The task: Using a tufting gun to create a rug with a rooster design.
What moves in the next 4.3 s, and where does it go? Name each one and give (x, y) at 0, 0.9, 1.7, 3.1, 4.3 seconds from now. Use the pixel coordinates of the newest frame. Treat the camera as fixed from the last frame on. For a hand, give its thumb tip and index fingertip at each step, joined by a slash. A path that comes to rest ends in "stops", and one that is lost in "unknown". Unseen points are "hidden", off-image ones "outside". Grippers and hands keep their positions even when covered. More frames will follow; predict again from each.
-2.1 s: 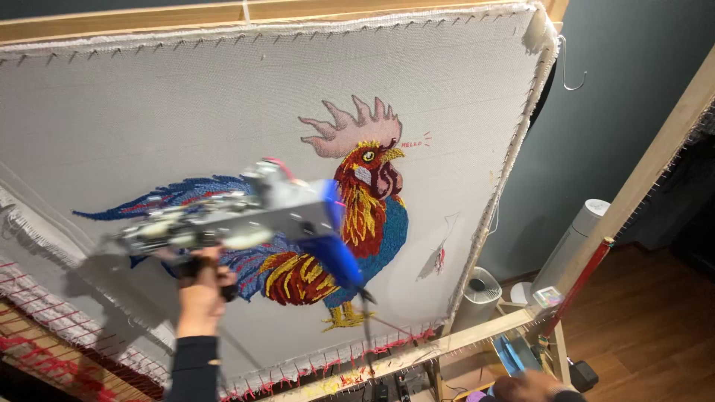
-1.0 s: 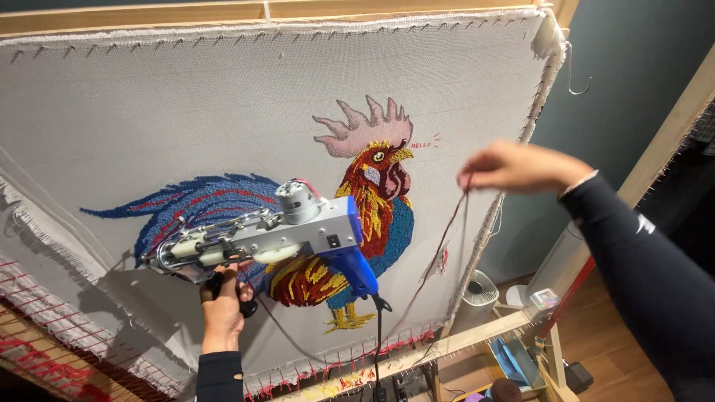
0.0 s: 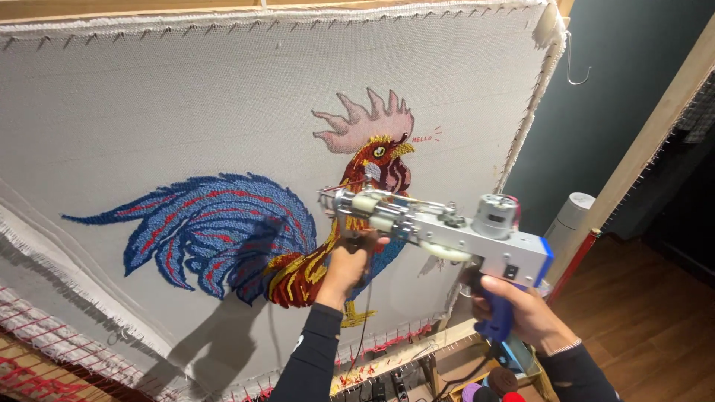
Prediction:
silver and blue tufting gun: (452, 239) (479, 222) (476, 215) (475, 212) (436, 186)
dark red yarn strand: (364, 318) (391, 278) (381, 278) (383, 275) (373, 286)
left hand: (370, 240)/(378, 233) (403, 207)/(406, 212) (401, 206)/(403, 211) (400, 204)/(403, 210) (381, 183)/(385, 186)
right hand: (487, 283)/(477, 283) (503, 266)/(478, 268) (498, 258)/(474, 264) (498, 255)/(472, 260) (438, 229)/(445, 219)

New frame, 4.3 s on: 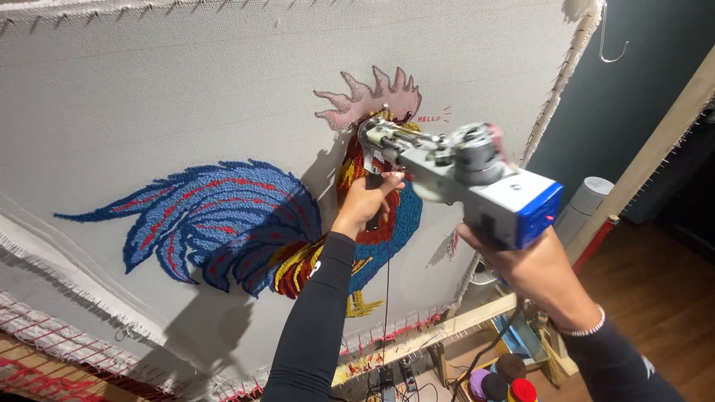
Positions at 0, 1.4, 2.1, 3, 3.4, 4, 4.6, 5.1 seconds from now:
silver and blue tufting gun: (460, 179) (443, 204) (437, 204) (441, 197) (442, 205) (441, 203) (438, 195) (441, 186)
dark red yarn strand: (388, 285) (385, 287) hidden hidden hidden (366, 308) (351, 329) hidden
left hand: (396, 174)/(399, 176) (384, 189)/(386, 185) (381, 180)/(377, 213) (383, 182)/(385, 180) (384, 180)/(382, 203) (381, 183)/(379, 205) (382, 180)/(385, 173) (375, 180)/(381, 176)
right hand: (468, 231)/(475, 218) (512, 223)/(493, 191) (507, 225)/(488, 194) (492, 256)/(483, 223) (492, 254)/(485, 213) (494, 243)/(484, 205) (491, 247)/(481, 212) (469, 248)/(467, 228)

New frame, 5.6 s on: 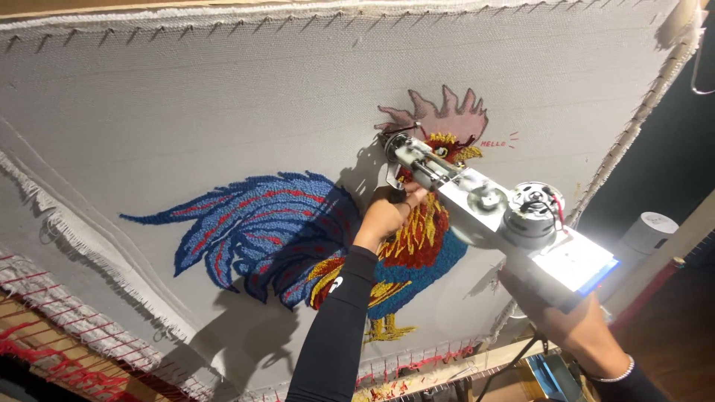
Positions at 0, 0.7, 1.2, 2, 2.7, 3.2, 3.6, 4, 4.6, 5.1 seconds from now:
silver and blue tufting gun: (500, 212) (497, 209) (480, 212) (478, 215) (488, 202) (489, 209) (570, 223) (626, 246) (596, 271) (575, 257)
dark red yarn strand: hidden hidden hidden (423, 311) (412, 299) (438, 294) (436, 302) (461, 304) (466, 322) (449, 315)
left hand: (423, 191)/(424, 189) (422, 187)/(422, 182) (417, 188)/(421, 188) (413, 183)/(421, 188) (412, 178)/(417, 174) (415, 179)/(423, 180) (445, 224)/(458, 213) (492, 239)/(501, 233) (485, 259)/(495, 252) (466, 251)/(478, 242)
right hand: (509, 283)/(510, 268) (506, 279)/(507, 267) (511, 283)/(510, 256) (525, 285)/(521, 239) (499, 274)/(503, 258) (521, 292)/(528, 255) (591, 302)/(599, 286) (637, 329)/(630, 314) (623, 350)/(613, 345) (609, 342)/(595, 329)

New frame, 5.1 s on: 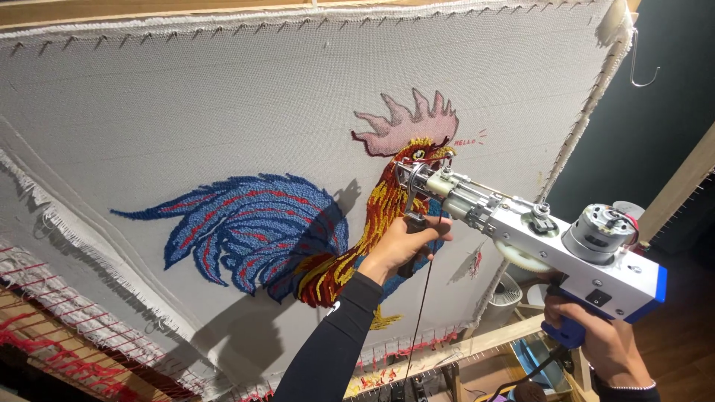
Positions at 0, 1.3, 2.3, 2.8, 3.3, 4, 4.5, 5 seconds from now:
silver and blue tufting gun: (531, 232) (519, 228) (538, 230) (536, 226) (532, 221) (522, 208) (475, 209) (470, 206)
dark red yarn strand: (423, 293) (409, 290) (426, 291) (422, 289) (420, 288) (421, 284) (402, 284) (411, 274)
left hand: (436, 233)/(448, 225) (423, 227)/(431, 221) (441, 225)/(446, 224) (441, 228)/(442, 232) (442, 227)/(438, 234) (444, 212)/(436, 216) (425, 191)/(424, 194) (421, 189)/(421, 188)
right hand: (563, 306)/(553, 296) (549, 296)/(537, 278) (562, 297)/(554, 280) (565, 294)/(558, 285) (558, 288)/(548, 265) (548, 271)/(543, 248) (523, 256)/(528, 217) (524, 255)/(521, 208)

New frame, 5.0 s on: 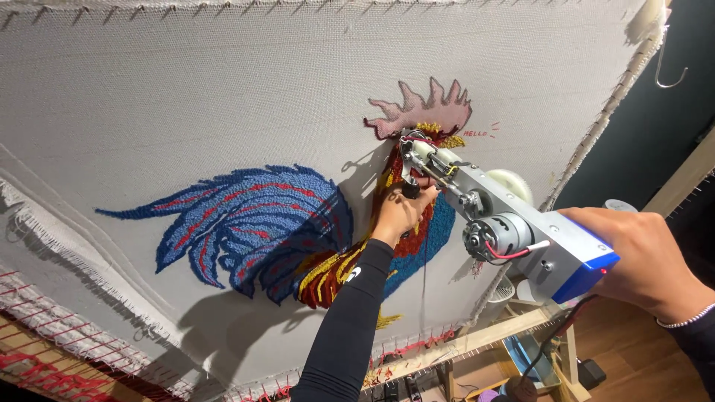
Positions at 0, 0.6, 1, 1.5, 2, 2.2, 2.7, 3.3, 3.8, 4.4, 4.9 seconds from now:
silver and blue tufting gun: (494, 210) (492, 217) (506, 212) (505, 203) (496, 216) (495, 219) (491, 214) (495, 195) (506, 197) (506, 202) (500, 200)
dark red yarn strand: (425, 279) (423, 292) (403, 332) (405, 306) (418, 307) (410, 292) (420, 288) (383, 340) (385, 337) (389, 333) (388, 327)
left hand: (438, 189)/(436, 188) (432, 189)/(429, 202) (437, 192)/(434, 189) (435, 192)/(431, 190) (430, 191)/(424, 198) (411, 202)/(416, 197) (415, 197)/(412, 193) (429, 186)/(428, 184) stops
right hand: (558, 267)/(557, 217) (554, 273)/(552, 222) (556, 263)/(555, 224) (545, 270)/(549, 251) (549, 266)/(547, 228) (552, 261)/(550, 221) (549, 263)/(546, 217) (542, 264)/(540, 241) (530, 268)/(527, 247) (539, 284)/(525, 269) (528, 276)/(528, 260)

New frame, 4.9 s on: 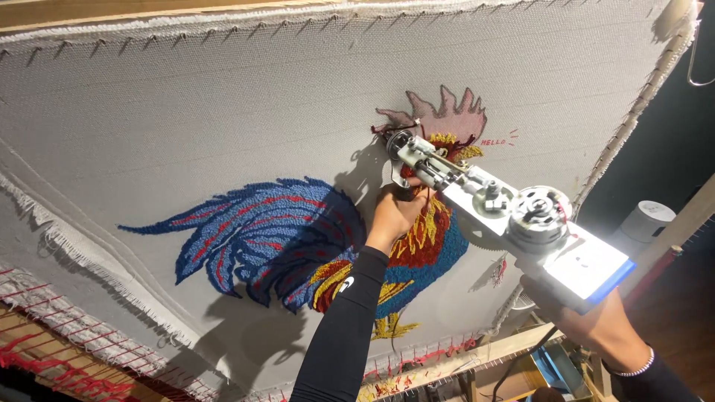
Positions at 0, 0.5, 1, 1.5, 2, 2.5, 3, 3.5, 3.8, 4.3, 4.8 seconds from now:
silver and blue tufting gun: (503, 208) (485, 219) (479, 217) (492, 209) (496, 203) (482, 212) (469, 216) (572, 221) (604, 238) (626, 254) (575, 248)
dark red yarn strand: (391, 335) hidden hidden hidden (420, 321) (397, 331) (398, 315) (450, 296) (459, 304) (482, 308) (457, 307)
left hand: (430, 190)/(428, 189) (414, 194)/(418, 188) (415, 186)/(420, 194) (418, 181)/(418, 179) (414, 181)/(417, 185) (412, 180)/(413, 183) (403, 183)/(406, 191) (450, 219)/(459, 217) (473, 228)/(486, 209) (497, 237)/(510, 230) (469, 246)/(476, 246)
right hand: (531, 286)/(531, 269) (531, 293)/(533, 263) (537, 284)/(532, 242) (544, 287)/(542, 251) (520, 276)/(520, 254) (507, 283)/(513, 262) (508, 296)/(509, 274) (591, 298)/(591, 288) (620, 321)/(604, 297) (652, 346)/(619, 307) (612, 339)/(587, 306)

